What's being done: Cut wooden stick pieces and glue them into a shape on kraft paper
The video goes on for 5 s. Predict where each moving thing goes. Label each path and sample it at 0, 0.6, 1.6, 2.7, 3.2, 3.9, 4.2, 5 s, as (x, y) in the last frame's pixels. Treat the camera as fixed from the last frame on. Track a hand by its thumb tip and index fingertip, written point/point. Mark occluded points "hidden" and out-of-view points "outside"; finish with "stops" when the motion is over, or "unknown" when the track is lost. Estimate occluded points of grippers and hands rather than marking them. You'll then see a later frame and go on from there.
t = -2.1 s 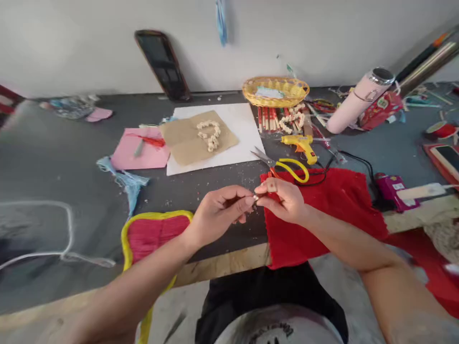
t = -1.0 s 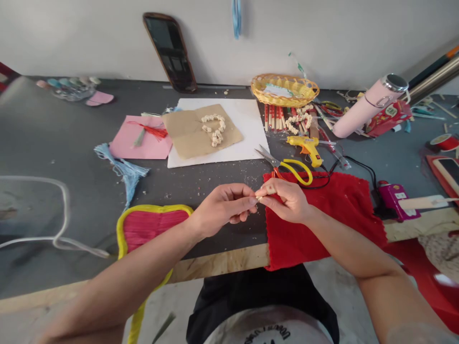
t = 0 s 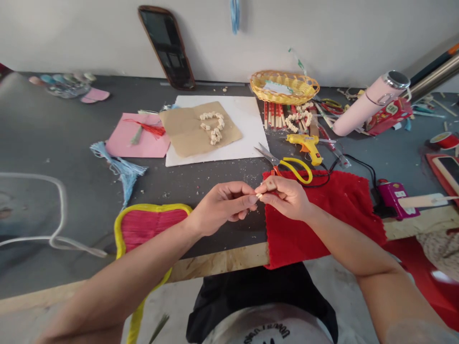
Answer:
thin wooden stick: (258, 196) (257, 194) (258, 194) (256, 197) (254, 193) (212, 199) (210, 200) (220, 211)
left hand: (260, 197)/(254, 205) (259, 196)/(253, 204) (259, 195)/(254, 204) (259, 199)/(252, 204) (254, 192)/(251, 196) (233, 165)/(227, 172) (231, 165)/(227, 171) (256, 192)/(254, 193)
right hand: (260, 198)/(257, 194) (260, 197)/(256, 194) (263, 196)/(255, 191) (260, 198)/(256, 197) (262, 191)/(261, 192) (248, 189)/(239, 187) (243, 192)/(241, 192) (256, 187)/(254, 189)

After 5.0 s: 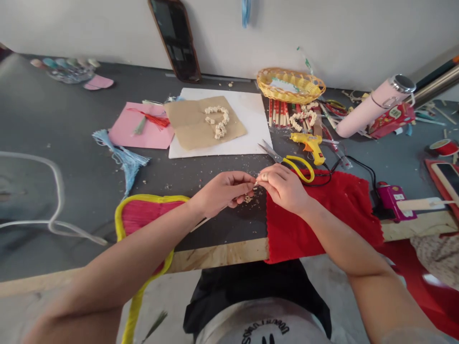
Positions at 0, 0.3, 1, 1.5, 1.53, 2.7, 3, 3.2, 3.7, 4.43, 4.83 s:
thin wooden stick: (223, 204) (226, 203) (226, 204) (226, 206) (226, 206) (254, 186) (257, 186) (224, 202) (220, 195) (213, 179) (225, 149)
left hand: (260, 187)/(257, 188) (260, 184)/(254, 191) (264, 184)/(254, 192) (263, 186)/(254, 193) (262, 186)/(254, 193) (261, 190)/(253, 194) (260, 189)/(252, 193) (257, 180)/(249, 188) (247, 168)/(241, 174) (230, 150)/(224, 155) (227, 153)/(226, 155)
right hand: (259, 182)/(257, 185) (261, 183)/(256, 186) (260, 185)/(257, 185) (261, 187)/(256, 186) (261, 187)/(256, 186) (261, 186)/(256, 187) (261, 187)/(256, 183) (278, 167)/(274, 166) (267, 180)/(265, 183) (286, 170)/(288, 155) (285, 169)/(287, 150)

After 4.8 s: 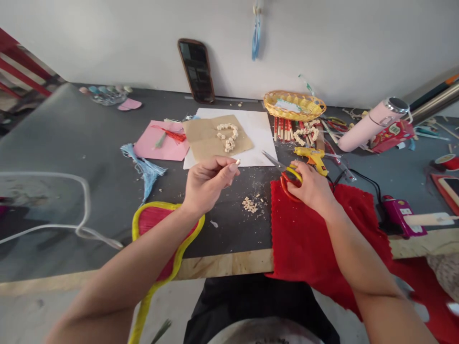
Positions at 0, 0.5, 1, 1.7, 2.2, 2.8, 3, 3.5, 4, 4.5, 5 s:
thin wooden stick: (237, 162) (241, 167) (241, 180) (241, 181) (243, 182) (245, 181) (243, 183) (248, 181) (247, 184) (234, 199) (250, 180)
scissors with yellow and orange handles: (285, 171) (267, 182) (265, 186) (267, 188) (272, 185) stops
left hand: (238, 166)/(236, 167) (242, 170)/(240, 173) (250, 178)/(247, 180) (250, 178)/(248, 179) (251, 181)/(246, 190) (255, 181)/(250, 188) (256, 184)/(251, 191) (255, 182)/(250, 185) (256, 185)/(249, 190) (255, 188)/(250, 194) (255, 184)/(250, 185)
right hand: (290, 181)/(292, 163) (264, 216)/(268, 170) (259, 222)/(263, 175) (261, 211)/(261, 177) (262, 212)/(262, 175) (262, 210)/(262, 175) (263, 212)/(262, 176) (263, 208)/(263, 174) stops

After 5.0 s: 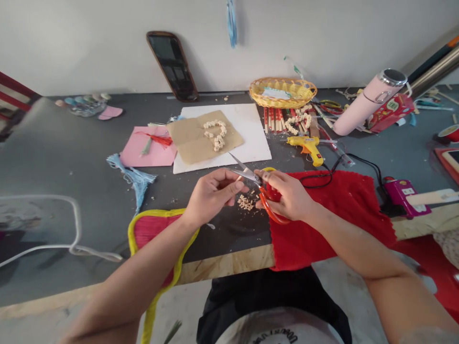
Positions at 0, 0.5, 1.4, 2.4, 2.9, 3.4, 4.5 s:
thin wooden stick: (239, 179) (238, 183) (229, 197) (229, 199) (227, 201) (239, 187) (227, 202)

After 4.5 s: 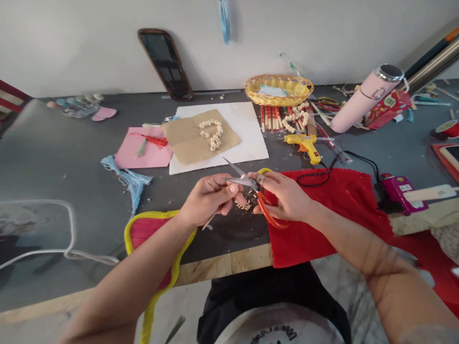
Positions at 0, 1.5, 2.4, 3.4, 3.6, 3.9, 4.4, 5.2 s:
thin wooden stick: (224, 203) (225, 200) (237, 184) (238, 184) (237, 186) (235, 188) (226, 204) (237, 187)

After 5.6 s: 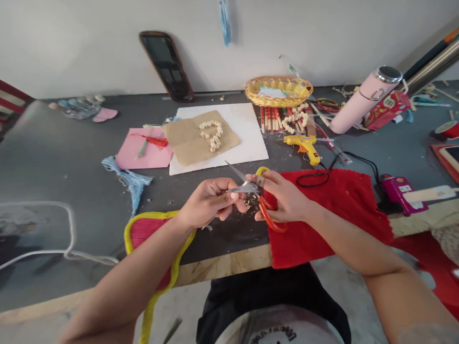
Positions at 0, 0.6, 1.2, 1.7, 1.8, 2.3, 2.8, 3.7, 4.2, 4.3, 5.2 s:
thin wooden stick: (224, 205) (238, 185) (236, 189) (226, 208) (226, 206) (238, 188) (238, 188) (239, 185) (238, 187) (237, 187) (226, 206)
right hand: (254, 221)/(244, 175) (253, 211)/(247, 174) stops

